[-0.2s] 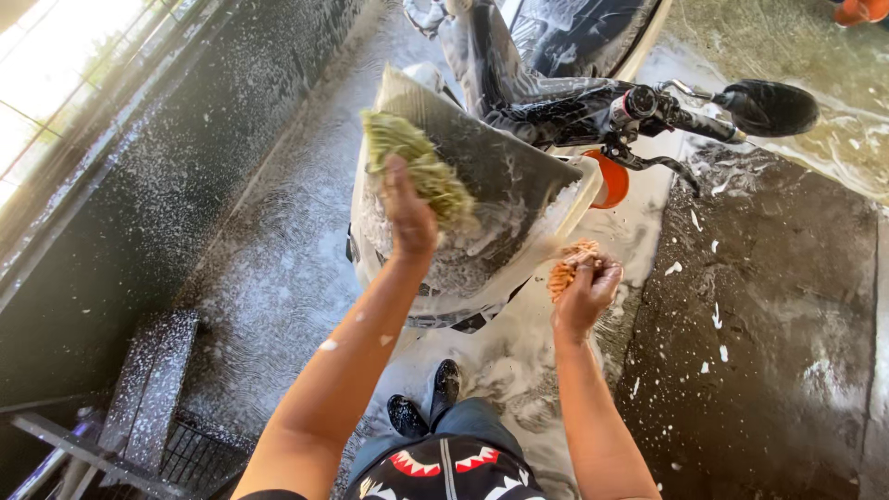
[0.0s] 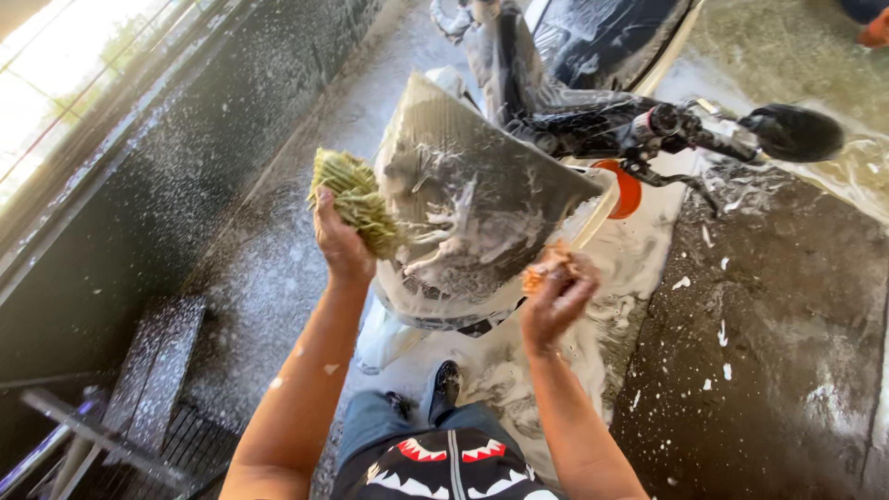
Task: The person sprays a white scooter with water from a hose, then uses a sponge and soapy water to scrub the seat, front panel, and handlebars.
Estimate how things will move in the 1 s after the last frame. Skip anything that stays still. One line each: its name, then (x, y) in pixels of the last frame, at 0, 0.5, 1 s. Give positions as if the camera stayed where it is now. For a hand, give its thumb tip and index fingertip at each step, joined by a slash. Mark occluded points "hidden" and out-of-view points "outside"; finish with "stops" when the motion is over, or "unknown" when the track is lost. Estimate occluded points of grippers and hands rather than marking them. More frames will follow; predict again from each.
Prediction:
green microfiber wash mitt: (356, 200) (419, 269) (458, 289)
orange chenille sponge: (549, 269) (506, 292) hidden
left hand: (321, 191)/(343, 172) (420, 260)/(422, 256) (479, 280)/(475, 268)
right hand: (558, 262)/(562, 252) (515, 279)/(528, 277) (485, 284)/(474, 268)

